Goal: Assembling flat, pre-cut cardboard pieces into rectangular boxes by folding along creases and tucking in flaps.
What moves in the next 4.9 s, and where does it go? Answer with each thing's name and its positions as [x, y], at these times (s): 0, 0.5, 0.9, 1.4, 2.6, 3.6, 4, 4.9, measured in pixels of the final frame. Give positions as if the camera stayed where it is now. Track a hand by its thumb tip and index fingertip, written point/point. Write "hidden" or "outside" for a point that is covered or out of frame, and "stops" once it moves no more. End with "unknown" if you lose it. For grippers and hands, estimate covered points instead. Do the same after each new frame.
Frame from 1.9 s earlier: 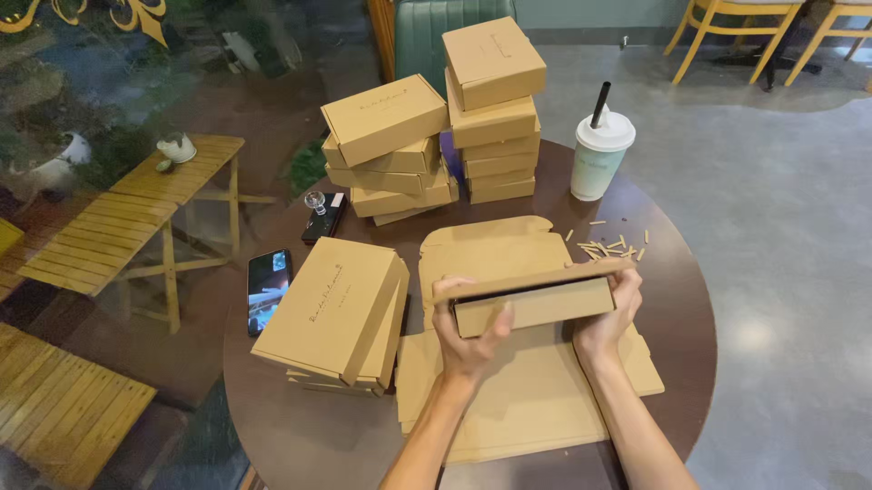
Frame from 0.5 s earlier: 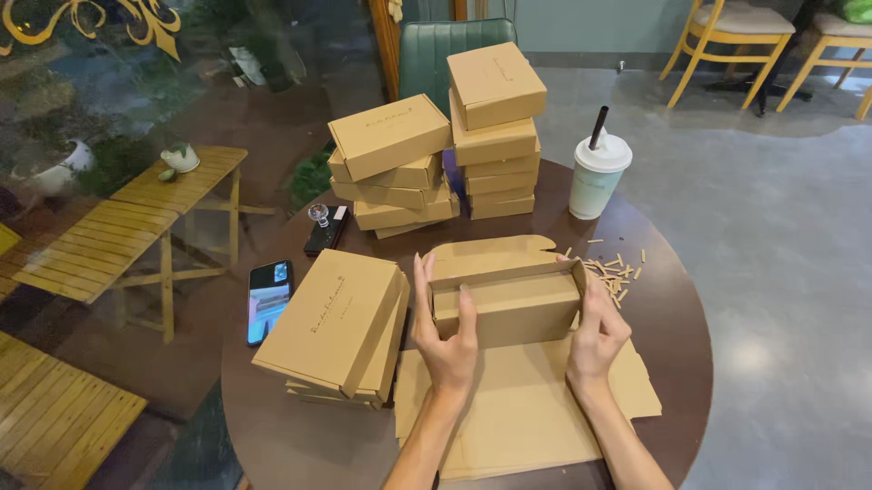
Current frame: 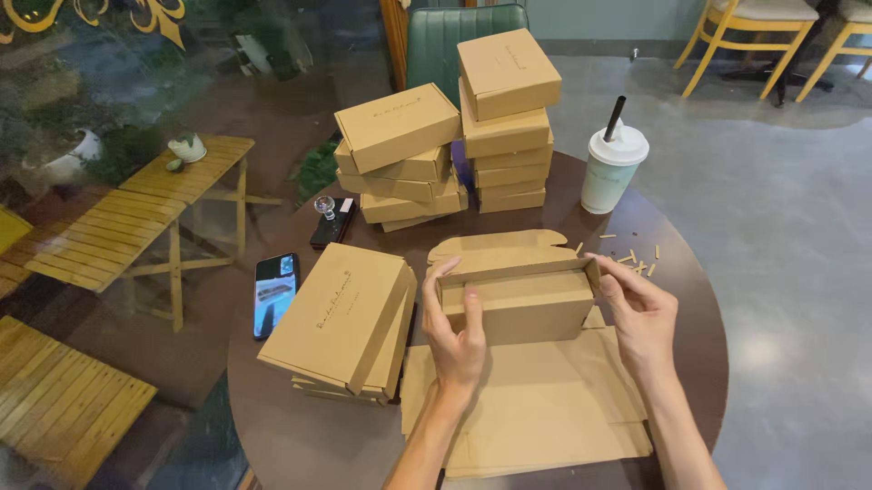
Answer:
folded brown cardboard box: [518, 302] [513, 301] [515, 306] [519, 303] [553, 282] [389, 94] [386, 102] [386, 102]
left hand: [466, 290]/[446, 257] [479, 287]/[458, 270] [481, 286]/[461, 274] [494, 297]/[468, 288] [468, 301]/[476, 251] [376, 148]/[357, 53] [400, 168]/[359, 73] outside/[540, 408]
right hand: [600, 274]/[600, 259] [597, 274]/[597, 256] [597, 279]/[592, 256] [572, 320]/[584, 290] [648, 280]/[639, 217] [532, 328]/[528, 302] [539, 368]/[537, 329] [561, 347]/[554, 335]

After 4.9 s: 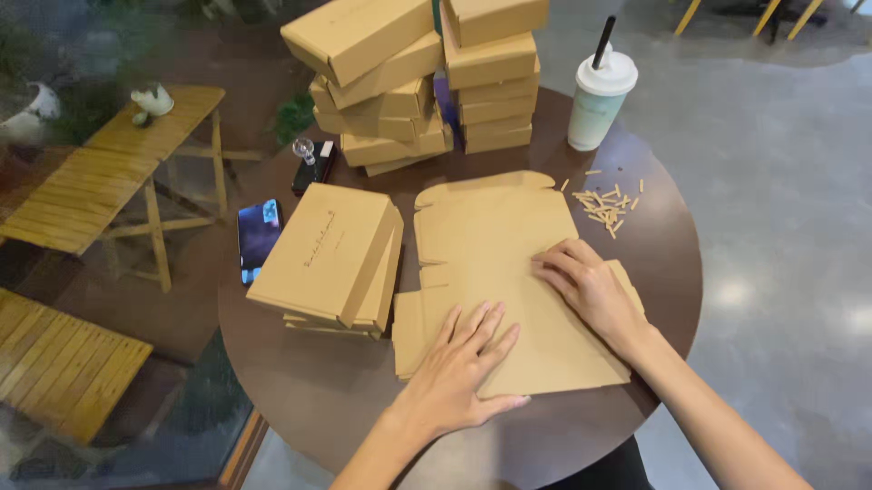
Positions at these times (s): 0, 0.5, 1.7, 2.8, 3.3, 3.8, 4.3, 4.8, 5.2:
pre-cut brown cardboard box blank: [507, 287] [510, 287] [513, 269] [516, 282] [505, 269] [510, 260] [537, 301] [533, 281] [515, 264]
left hand: [525, 406]/[518, 328] [527, 403]/[518, 328] [540, 367]/[525, 331] [496, 311]/[498, 284] [489, 287]/[501, 258] [466, 221]/[476, 248] [455, 247]/[435, 231] [488, 266]/[475, 242] [488, 258]/[450, 238]
right hand: [539, 273]/[534, 263] [572, 230]/[572, 231] [575, 360]/[549, 338] [564, 374]/[549, 347] [589, 288]/[573, 290] [548, 231]/[559, 230] [616, 361]/[578, 335] [620, 359]/[588, 325] [527, 299]/[512, 266]

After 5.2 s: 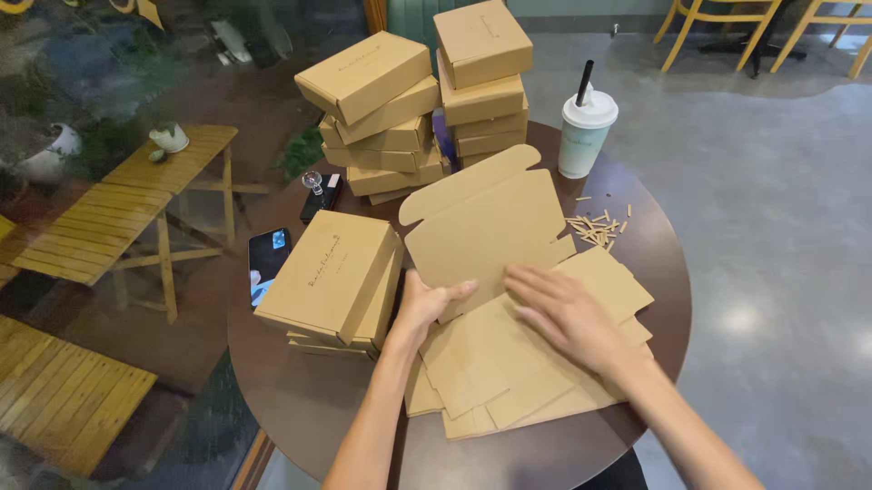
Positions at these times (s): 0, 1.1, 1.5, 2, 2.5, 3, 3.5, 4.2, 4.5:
pre-cut brown cardboard box blank: [511, 286] [520, 302] [533, 316] [530, 325] [529, 328] [526, 324] [539, 328] [517, 272] [515, 270]
left hand: [484, 280]/[449, 262] [475, 262]/[462, 287] [492, 280]/[482, 259] [549, 324]/[532, 280] [524, 301]/[513, 270] [476, 244]/[438, 211] [468, 265]/[437, 251] [472, 232]/[448, 217] [463, 243]/[450, 221]
right hand: [521, 317]/[506, 286] [521, 310]/[503, 284] [519, 223]/[507, 168] [526, 229]/[516, 227] [541, 228]/[566, 216] [536, 228]/[552, 212] [581, 242]/[611, 225] [554, 224]/[582, 223] [554, 218]/[560, 221]

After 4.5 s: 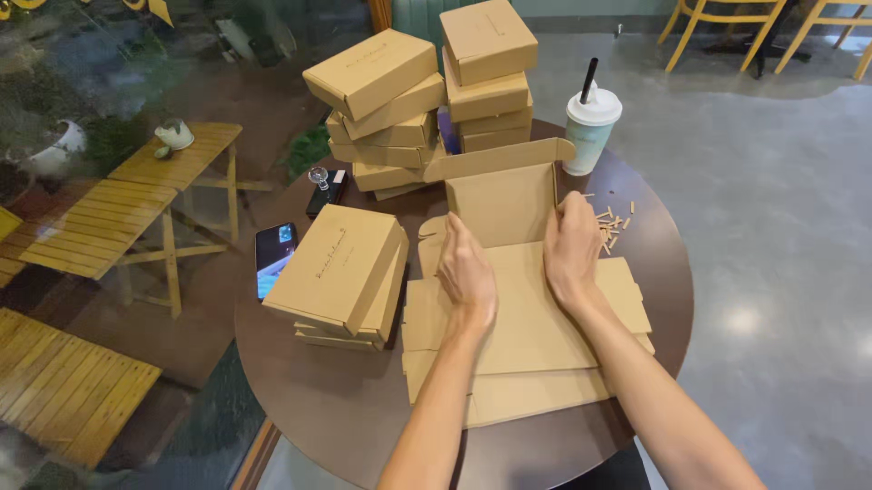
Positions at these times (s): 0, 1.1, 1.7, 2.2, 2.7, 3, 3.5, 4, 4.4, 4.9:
pre-cut brown cardboard box blank: [518, 265] [520, 280] [521, 277] [520, 275] [522, 273] [523, 276] [545, 270] [527, 257] [512, 269] [512, 266]
left hand: [467, 238]/[455, 216] [476, 282]/[473, 266] [569, 313]/[550, 272] [583, 331]/[561, 278] [587, 332]/[608, 300] [591, 340]/[603, 317] [466, 298]/[426, 280] [472, 304]/[460, 298] [473, 334]/[458, 274] [475, 342]/[474, 278]
right hand: [557, 214]/[563, 217] [568, 260]/[586, 259] [602, 267]/[631, 263] [583, 306]/[601, 268] [622, 312]/[638, 287] [612, 318]/[609, 285] [675, 297]/[678, 286] [620, 294]/[642, 276] [602, 294]/[613, 272] [614, 295]/[626, 272]

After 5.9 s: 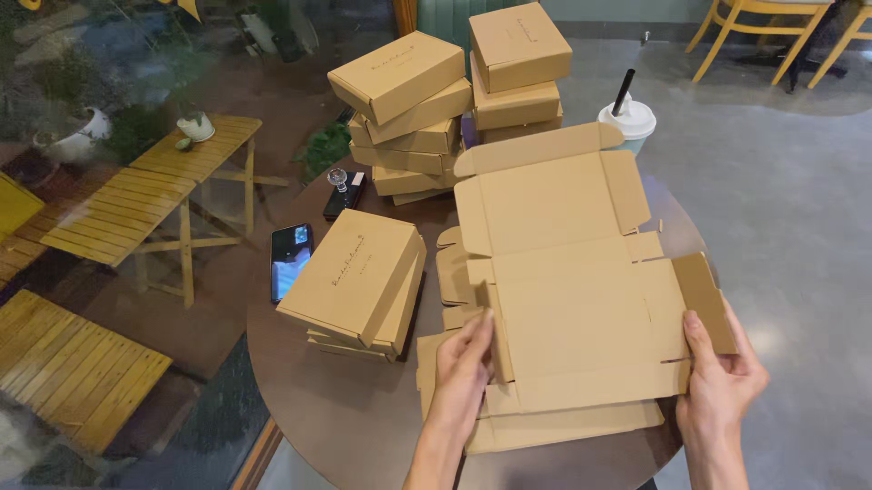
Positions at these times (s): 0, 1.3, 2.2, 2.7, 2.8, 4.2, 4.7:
pre-cut brown cardboard box blank: [561, 269] [553, 254] [564, 271] [539, 249] [531, 242] [515, 251] [527, 246]
left hand: [488, 319]/[510, 311] [497, 283]/[473, 264] [543, 344]/[530, 314] [514, 334]/[489, 269] [520, 316]/[497, 291] [507, 309]/[476, 265] [522, 322]/[481, 256]
right hand: [689, 315]/[718, 297] [674, 290]/[684, 278] [625, 284]/[647, 243] [623, 248]/[611, 226] [620, 250]/[608, 221] [591, 320]/[592, 225] [564, 304]/[590, 230]

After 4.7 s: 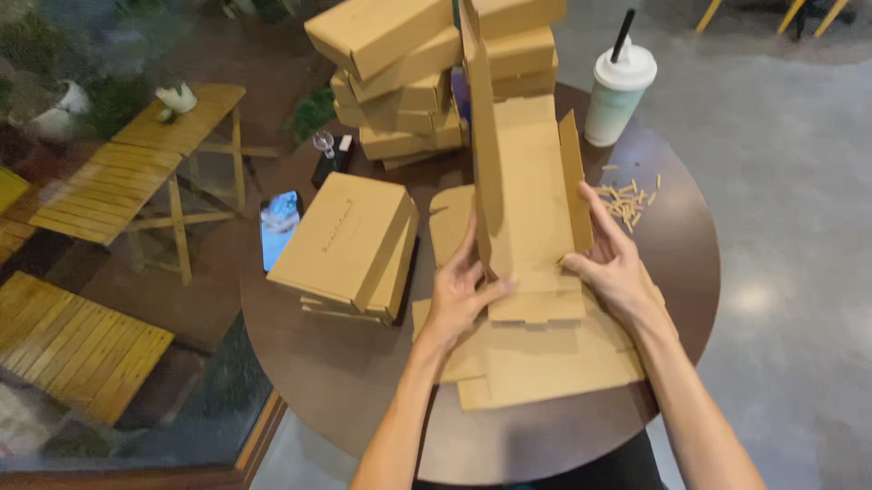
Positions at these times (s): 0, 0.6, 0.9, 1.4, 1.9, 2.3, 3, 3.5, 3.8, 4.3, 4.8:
pre-cut brown cardboard box blank: [522, 204] [511, 206] [510, 205] [502, 204] [499, 202] [510, 192] [516, 160] [498, 161] [513, 164] [511, 167] [489, 171]
left hand: [518, 282]/[474, 217] [489, 255]/[464, 224] [483, 254]/[459, 226] [473, 250]/[455, 226] [462, 251]/[455, 235] [479, 248]/[473, 231] [500, 264]/[473, 225] [475, 232]/[477, 215] [485, 245]/[467, 227] [480, 247]/[465, 227] [491, 239]/[494, 235]
right hand: [560, 263]/[587, 186] [568, 250]/[567, 220] [550, 257]/[550, 242] [544, 254]/[540, 237] [556, 314]/[531, 245] [550, 273]/[555, 237] [575, 237]/[591, 207] [550, 237]/[565, 204] [545, 241]/[560, 204] [534, 247]/[554, 206] [520, 260]/[550, 214]

